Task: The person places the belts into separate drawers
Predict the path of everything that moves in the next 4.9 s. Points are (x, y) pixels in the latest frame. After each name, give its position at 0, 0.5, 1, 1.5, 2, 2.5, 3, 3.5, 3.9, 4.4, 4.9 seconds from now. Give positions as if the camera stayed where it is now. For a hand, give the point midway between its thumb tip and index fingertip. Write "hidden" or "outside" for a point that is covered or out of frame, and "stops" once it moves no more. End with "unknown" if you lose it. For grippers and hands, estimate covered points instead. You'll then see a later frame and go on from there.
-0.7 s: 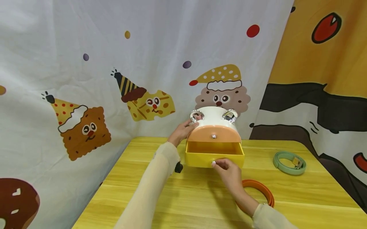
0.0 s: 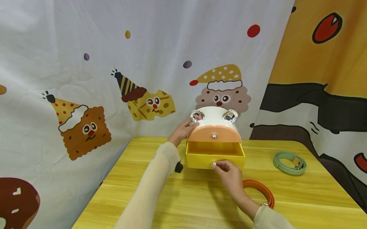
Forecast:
right hand: (215, 166) (214, 166) (213, 167) (214, 169) (215, 170) (223, 173) (240, 175) (261, 170) (273, 166) (290, 164) (302, 162)

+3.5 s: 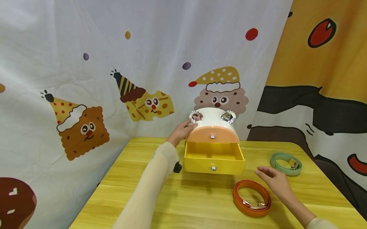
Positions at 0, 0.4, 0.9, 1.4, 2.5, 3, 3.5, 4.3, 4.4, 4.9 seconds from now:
right hand: (258, 170) (270, 166) (286, 164) (298, 163) (298, 167) (296, 167) (292, 166) (289, 170) stops

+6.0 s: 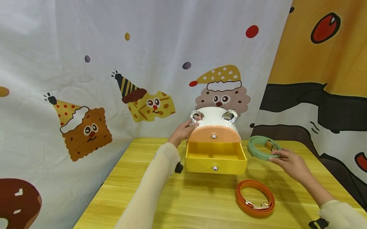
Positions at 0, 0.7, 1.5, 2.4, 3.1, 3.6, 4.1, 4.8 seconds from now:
coiled green belt: (264, 148) (255, 139) (232, 147) (219, 151) (216, 150) stops
right hand: (272, 159) (267, 149) (245, 154) (231, 155) (225, 153) (222, 152) (223, 149) (220, 152)

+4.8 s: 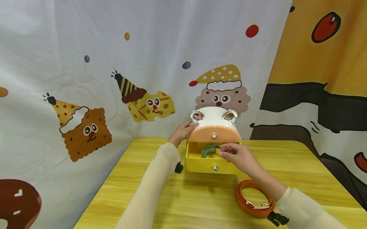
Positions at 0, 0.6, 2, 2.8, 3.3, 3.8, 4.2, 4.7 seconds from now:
yellow drawer: (216, 160) (216, 160) (215, 160) (215, 156) (215, 153) (214, 151) stops
right hand: (220, 152) (220, 166) (216, 170) (214, 164) (215, 158) (215, 155) (215, 152) (215, 151)

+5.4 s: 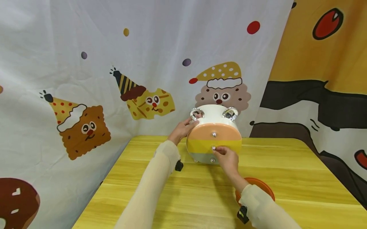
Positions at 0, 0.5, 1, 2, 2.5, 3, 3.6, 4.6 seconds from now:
gray-green drawer: (209, 158) (209, 158) (209, 158) (213, 158) (214, 159) (214, 161) (214, 164) (215, 169)
right hand: (215, 151) (216, 158) (216, 161) (214, 161) (214, 162) (213, 166) (213, 171) (215, 180)

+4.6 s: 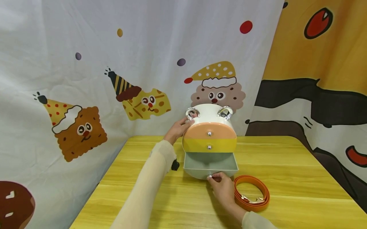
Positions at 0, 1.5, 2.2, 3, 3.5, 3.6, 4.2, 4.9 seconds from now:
right hand: (211, 178) (216, 181) (239, 185) (261, 188) (260, 197) (260, 199) (262, 205) (265, 203)

